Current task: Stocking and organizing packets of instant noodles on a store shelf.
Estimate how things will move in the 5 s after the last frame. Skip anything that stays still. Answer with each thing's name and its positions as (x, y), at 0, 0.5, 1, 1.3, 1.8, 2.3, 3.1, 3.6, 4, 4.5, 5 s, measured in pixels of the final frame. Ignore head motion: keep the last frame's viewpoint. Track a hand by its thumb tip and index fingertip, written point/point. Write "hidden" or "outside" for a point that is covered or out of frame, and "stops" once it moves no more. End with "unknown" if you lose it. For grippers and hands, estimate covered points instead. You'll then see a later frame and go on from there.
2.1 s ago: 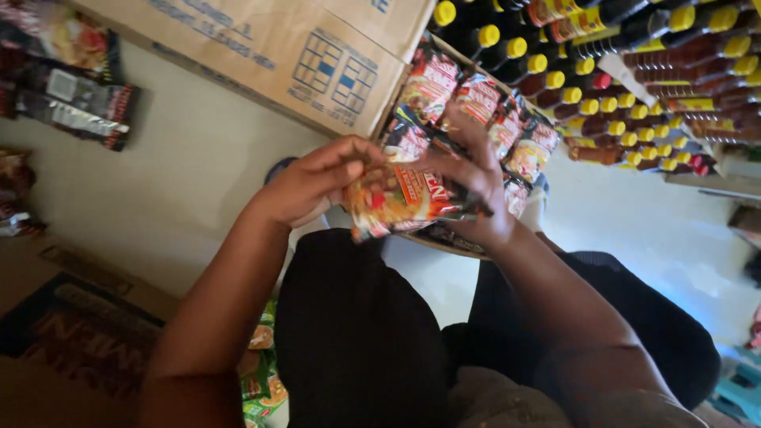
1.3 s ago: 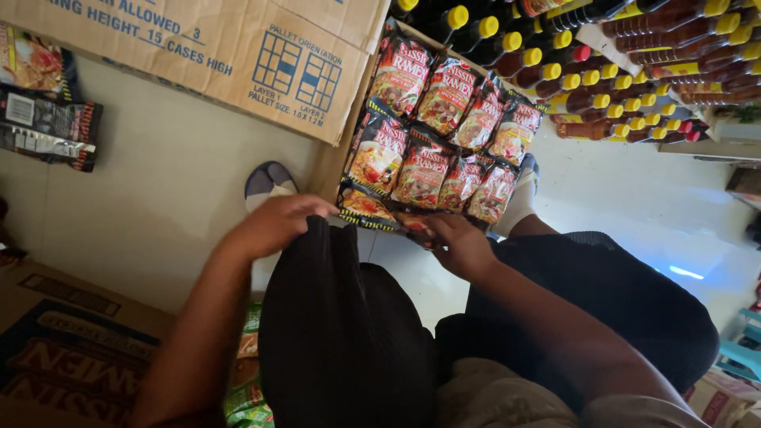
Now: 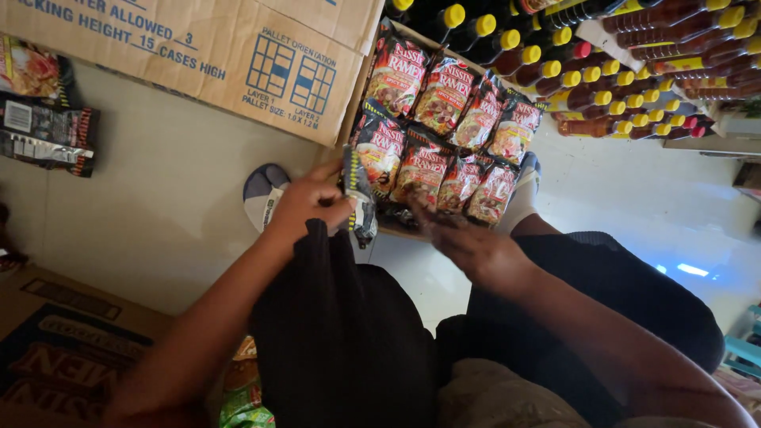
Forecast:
red and black ramen packet: (438, 221) (405, 215) hidden hidden hidden hidden hidden hidden hidden hidden hidden
yellow-striped black ramen packet: (359, 196) (340, 195) (356, 206) (370, 204) (380, 218) (385, 226) (376, 218) (376, 227) (370, 232) stops
red and black ramen packet: (43, 133) (43, 133) (43, 133) (43, 133) (43, 133) (43, 133) (43, 133) (43, 133) (34, 162) (93, 173) (396, 190)
left hand: (351, 207)/(337, 210) (335, 217)/(328, 221) (358, 234)/(359, 222) (342, 217)/(331, 181) (343, 230)/(355, 207) (344, 224)/(355, 215) (354, 228)/(363, 206) (338, 210)/(350, 203) (138, 172)/(119, 162) (102, 183)/(93, 176) (392, 204)/(390, 148)
right hand: (457, 254)/(437, 239) (429, 243)/(417, 235) (368, 258)/(370, 213) (395, 224)/(395, 207) (407, 234)/(405, 203) (429, 245)/(430, 233) (413, 237)/(413, 223) (422, 231)/(420, 222) (417, 218)/(416, 208) (380, 203)/(379, 193) (403, 205)/(405, 167)

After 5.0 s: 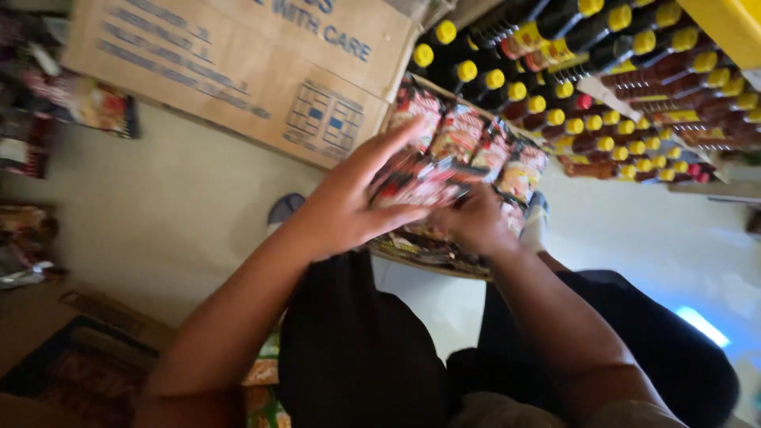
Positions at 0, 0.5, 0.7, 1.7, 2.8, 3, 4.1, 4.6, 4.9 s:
red and black ramen packet: (426, 187) (486, 224) (500, 236) hidden hidden hidden hidden hidden hidden
yellow-striped black ramen packet: hidden hidden hidden hidden outside (215, 60) (647, 225) (589, 261) (560, 256)
left hand: (418, 204)/(419, 153) (437, 236)/(446, 210) (434, 237)/(453, 196) (299, 164)/(303, 151) outside (151, 147)/(191, 125) (689, 234)/(663, 222) (594, 265)/(597, 259) (498, 234)/(504, 211)
right hand: (422, 213)/(425, 178) (509, 242)/(507, 212) (531, 257)/(521, 242) (463, 213)/(447, 192) (411, 212)/(405, 186) (422, 199)/(424, 140) (618, 264)/(606, 235) (573, 261)/(582, 235) (563, 257)/(561, 245)

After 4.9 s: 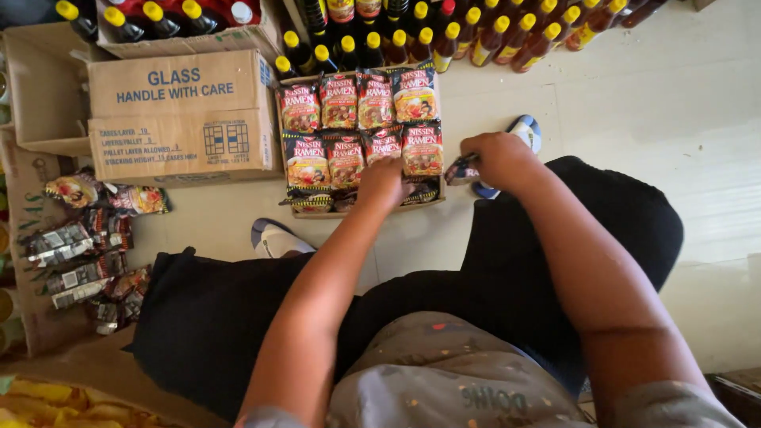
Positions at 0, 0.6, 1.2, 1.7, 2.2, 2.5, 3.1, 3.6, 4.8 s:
yellow-striped black ramen packet: (464, 170) (441, 157) (420, 184) (414, 194) (413, 184) (391, 180) hidden hidden hidden
left hand: (411, 183)/(403, 162) (392, 186)/(399, 185) (404, 204)/(404, 188) (390, 198)/(396, 193) (384, 189)/(387, 176) (339, 142)/(330, 119) (188, 224)/(177, 186) (244, 190)/(231, 146) (90, 273)/(96, 283)
right hand: (470, 169)/(463, 160) (457, 152)/(458, 141) (426, 188)/(419, 173) (433, 191)/(428, 191) (432, 183)/(422, 170) (411, 197)/(416, 189) (373, 337)/(373, 329) (378, 345)/(375, 342) (388, 226)/(391, 224)

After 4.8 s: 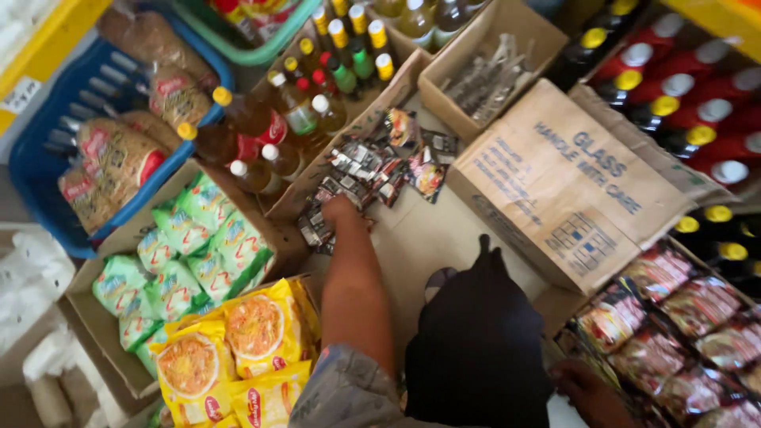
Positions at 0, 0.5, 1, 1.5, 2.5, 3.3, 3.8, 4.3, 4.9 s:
red and black ramen packet: (333, 196) (585, 167) outside outside (729, 365) (595, 331) (635, 319) hidden hidden
left hand: (335, 178)/(329, 185) (546, 188)/(529, 191) outside outside (723, 366)/(720, 324) (584, 321)/(583, 294) (629, 344)/(635, 331) (471, 151)/(479, 141) (346, 220)/(346, 223)
right hand: (558, 380)/(557, 377) outside outside outside outside (591, 356)/(613, 340) (600, 397)/(593, 362) (657, 332)/(649, 316) (485, 309)/(494, 303)

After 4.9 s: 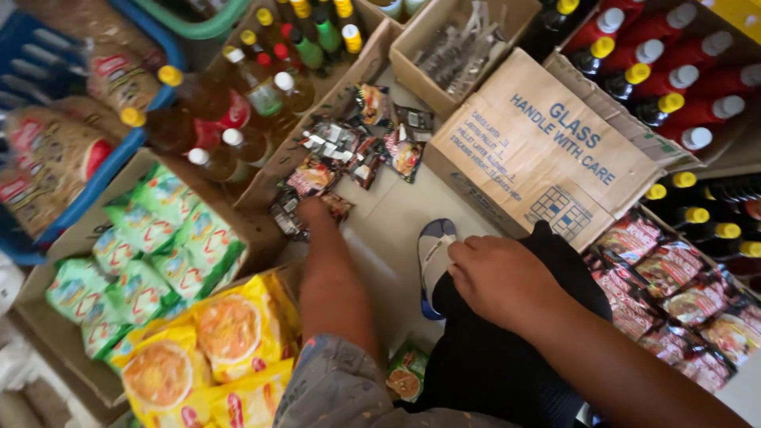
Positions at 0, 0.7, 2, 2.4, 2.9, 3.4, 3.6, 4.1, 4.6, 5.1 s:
yellow-striped black ramen packet: (297, 214) (522, 141) outside outside outside outside outside (638, 332) (616, 322) (616, 322)
left hand: (301, 191)/(300, 194) (478, 150)/(460, 173) outside (744, 349)/(752, 280) (718, 369)/outside outside outside (704, 301)/(685, 253) (705, 292)/(689, 250) (479, 109)/(478, 81)
right hand: (452, 272)/(460, 265) (648, 294)/(747, 266) outside outside outside outside outside (642, 325)/(653, 321) (613, 323)/(653, 317) (593, 318)/(607, 301)

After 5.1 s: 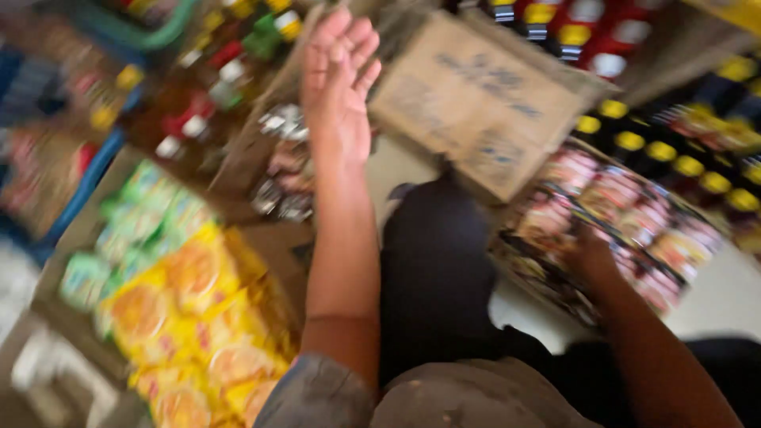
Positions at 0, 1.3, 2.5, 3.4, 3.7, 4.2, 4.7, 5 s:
red and black ramen packet: hidden (307, 135) (667, 248) (596, 265) (591, 258) (618, 267) (618, 267) hidden
left hand: (354, 57)/(355, 36) (324, 144)/(322, 138) (625, 182)/(613, 189) (588, 132)/(580, 120) (592, 126)/(585, 115) (519, 46)/(517, 22) (317, 150)/(326, 160) (337, 193)/(339, 199)
right hand: (562, 250)/(574, 233) (613, 266)/(620, 239) (646, 243)/(650, 225) (599, 263)/(617, 258) (594, 257)/(617, 255) (545, 232)/(565, 198) (515, 232)/(522, 197) (528, 229)/(536, 193)

